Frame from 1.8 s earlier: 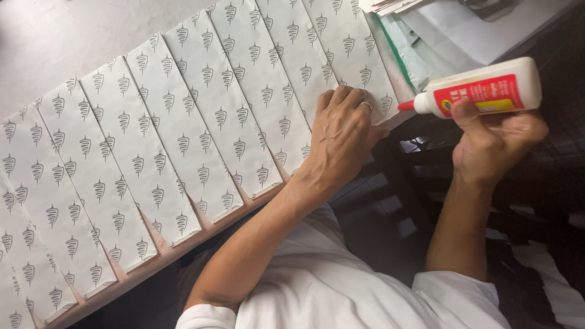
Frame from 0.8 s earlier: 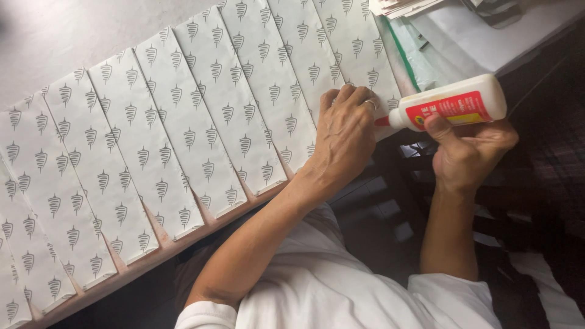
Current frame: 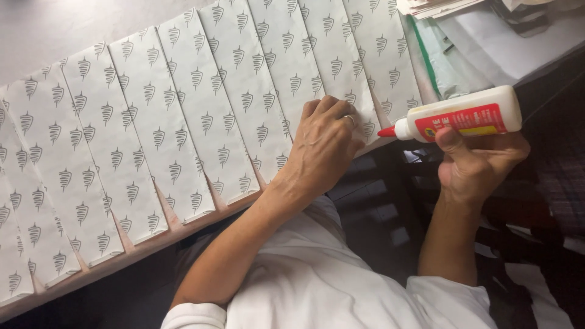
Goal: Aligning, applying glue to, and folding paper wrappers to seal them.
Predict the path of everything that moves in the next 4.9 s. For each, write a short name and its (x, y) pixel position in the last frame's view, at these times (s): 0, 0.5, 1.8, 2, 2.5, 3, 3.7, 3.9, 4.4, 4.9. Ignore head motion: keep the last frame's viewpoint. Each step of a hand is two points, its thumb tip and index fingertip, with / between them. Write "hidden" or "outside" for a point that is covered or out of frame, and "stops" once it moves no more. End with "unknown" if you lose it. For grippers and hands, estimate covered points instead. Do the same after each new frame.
white glue bottle with red label: (459, 117) (428, 128) (422, 127) (397, 134) (405, 134) (379, 141) (365, 144) (344, 152) (368, 144) (340, 150)
left hand: (354, 134)/(343, 143) (358, 157)/(348, 137) (313, 153)/(311, 158) (321, 169)/(314, 153) (322, 162)/(313, 154) (293, 157)/(310, 157) (276, 178)/(267, 185) (283, 188)/(267, 180) (277, 171)/(263, 184) (247, 176)/(268, 175)
right hand: (440, 125)/(461, 122) (408, 137)/(430, 135) (407, 137)/(430, 145) (379, 147)/(401, 144) (388, 148)/(427, 145) (363, 155)/(387, 151) (350, 160)/(376, 164) (328, 167)/(358, 173) (354, 162)/(382, 158) (327, 167)/(347, 158)

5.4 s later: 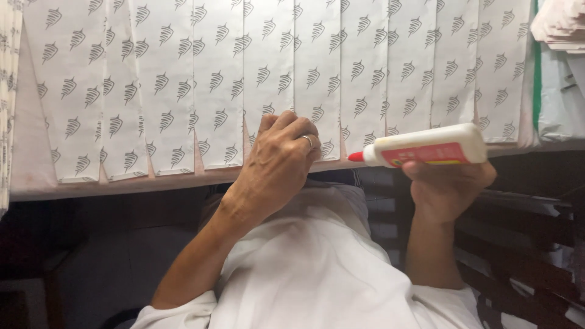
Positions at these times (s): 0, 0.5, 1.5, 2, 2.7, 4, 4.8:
white glue bottle with red label: (427, 148) (364, 146) (422, 146) (349, 144) (361, 142) (254, 138) (254, 139)
left hand: (315, 140)/(307, 159) (311, 172)/(311, 154) (288, 140)/(301, 144) (267, 170)/(254, 166) (266, 155)/(255, 164) (212, 172)/(201, 169) (197, 151)/(198, 167)
right hand: (410, 164)/(437, 163) (353, 167)/(373, 147) (405, 158)/(426, 161) (332, 159)/(387, 152) (366, 157)/(395, 152) (239, 154)/(277, 159) (243, 154)/(273, 157)

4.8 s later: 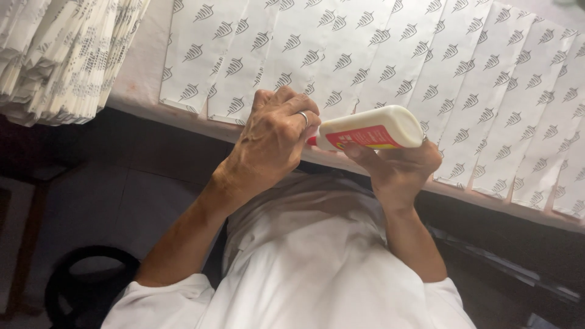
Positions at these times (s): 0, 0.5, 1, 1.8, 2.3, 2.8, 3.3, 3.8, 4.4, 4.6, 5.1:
white glue bottle with red label: (368, 130) (399, 133) (313, 108) (353, 120) (351, 123) (324, 118) (319, 106) (299, 98) (280, 96) (301, 96) (277, 96)
left hand: (315, 122)/(308, 137) (280, 116)/(270, 112) (263, 130)/(265, 125) (271, 122)/(265, 127) (270, 121)/(266, 126) (254, 115)/(266, 124) (228, 111)/(217, 107) (221, 113)/(215, 105) (225, 126)/(217, 106) (224, 118)/(219, 105) (210, 101)/(219, 102)
right hand: (352, 140)/(377, 153) (376, 139)/(403, 143) (295, 120)/(312, 121) (329, 126)/(357, 146) (328, 130)/(352, 145) (307, 127)/(332, 139) (298, 114)/(318, 121) (279, 107)/(299, 113) (259, 108)/(278, 105) (279, 105)/(300, 111) (257, 106)/(276, 108)

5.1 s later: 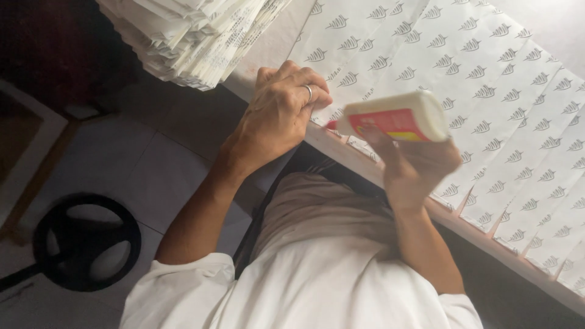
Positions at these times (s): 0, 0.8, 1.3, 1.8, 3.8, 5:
white glue bottle with red label: (393, 119) (360, 88) (368, 88) (344, 79) hidden outside
left hand: (321, 103)/(328, 107) (277, 96)/(288, 81) (275, 99)/(285, 83) (275, 89)/(284, 83) outside outside
right hand: (369, 122)/(386, 129) (331, 98)/(347, 106) (336, 99)/(353, 99) (314, 94)/(330, 92) outside outside

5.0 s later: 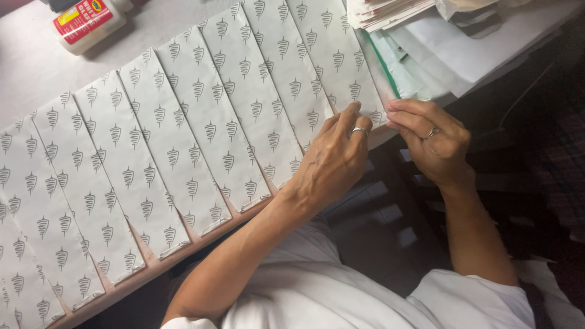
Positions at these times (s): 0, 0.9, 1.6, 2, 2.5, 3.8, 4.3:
white printed paper wrapper: (336, 50) (341, 57) (342, 59) (340, 62) (336, 60) (340, 73) (340, 73)
white printed paper wrapper: (294, 73) (294, 73) (294, 73) (294, 73) (294, 73) (292, 88) (292, 92)
left hand: (366, 137)/(369, 127) (359, 147)/(353, 145) (355, 135)/(355, 131) (370, 128)/(361, 125) (352, 135)/(356, 127) (318, 169)/(318, 169) (311, 163)/(312, 160)
right hand: (384, 116)/(384, 113) (386, 122)/(386, 123) (364, 120)/(379, 111) (381, 110)/(386, 111) (372, 115)/(385, 109) (336, 155)/(336, 154) (322, 151)/(337, 146)

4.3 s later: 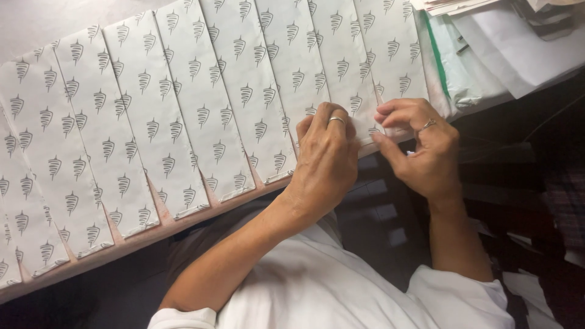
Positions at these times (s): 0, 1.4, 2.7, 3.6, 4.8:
white printed paper wrapper: (297, 79) (299, 84) (299, 86) (297, 88) (283, 91)
left hand: (347, 143)/(348, 139) (309, 167)/(310, 155) (308, 162)/(304, 166) (300, 161)/(301, 155) (256, 184)/(255, 184)
right hand: (365, 131)/(382, 128) (326, 166)/(325, 150) (330, 153)/(337, 154) (329, 138)/(331, 137) (284, 177)/(275, 177)

